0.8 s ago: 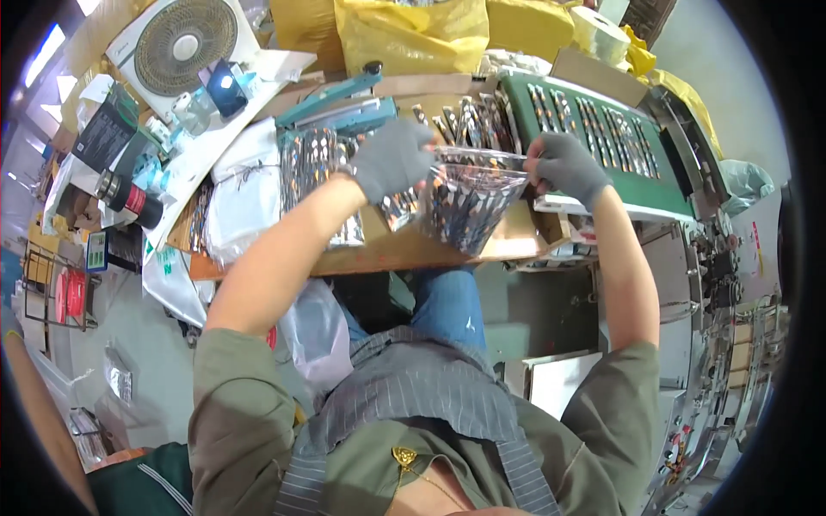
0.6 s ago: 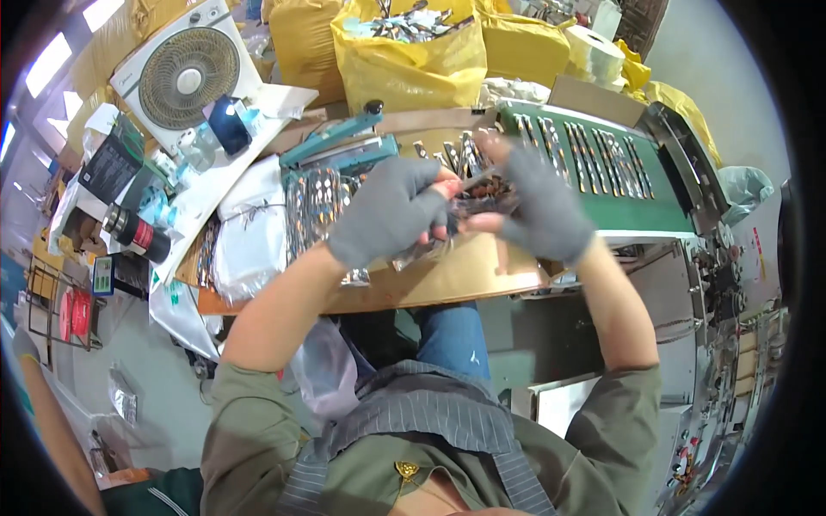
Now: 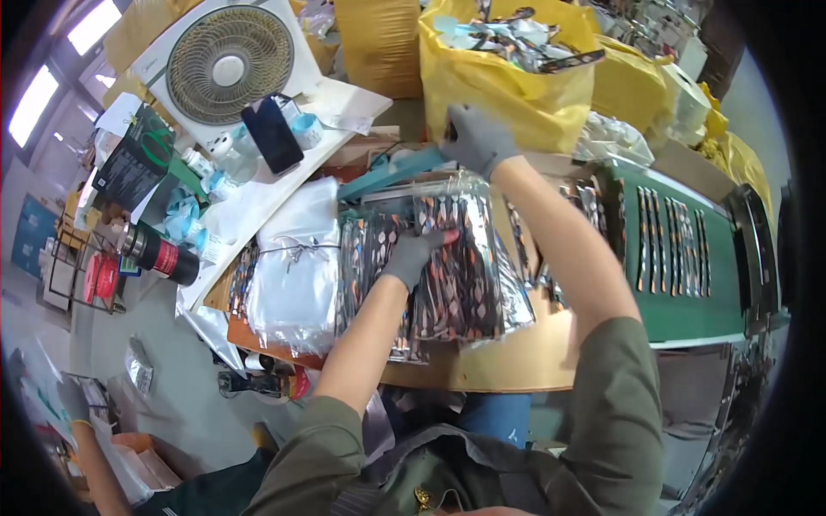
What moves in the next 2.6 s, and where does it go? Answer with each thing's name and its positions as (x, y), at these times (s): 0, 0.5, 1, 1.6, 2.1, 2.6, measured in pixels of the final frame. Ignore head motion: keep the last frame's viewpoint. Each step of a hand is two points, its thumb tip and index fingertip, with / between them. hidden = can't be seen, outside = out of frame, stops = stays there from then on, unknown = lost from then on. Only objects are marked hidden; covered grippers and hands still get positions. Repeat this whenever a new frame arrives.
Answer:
clear bag of wrapped cutlery: (456, 267) (442, 265) (431, 306) stops
teal heat sealer: (395, 172) (408, 189) (397, 202) stops
translucent plastic bag with green print: (377, 427) (377, 427) (340, 410) (315, 485) (317, 497) (309, 503)
left hand: (454, 233)/(445, 232) (428, 248)/(395, 230) (361, 447)/(349, 446) (317, 500)/(315, 501) (309, 514)/outside (292, 510)/(286, 511)
right hand: (441, 139)/(462, 129) (470, 168)/(484, 167) (432, 199)/(467, 150) (306, 435)/(300, 434) (316, 461)/(317, 452) (305, 465)/(301, 464)

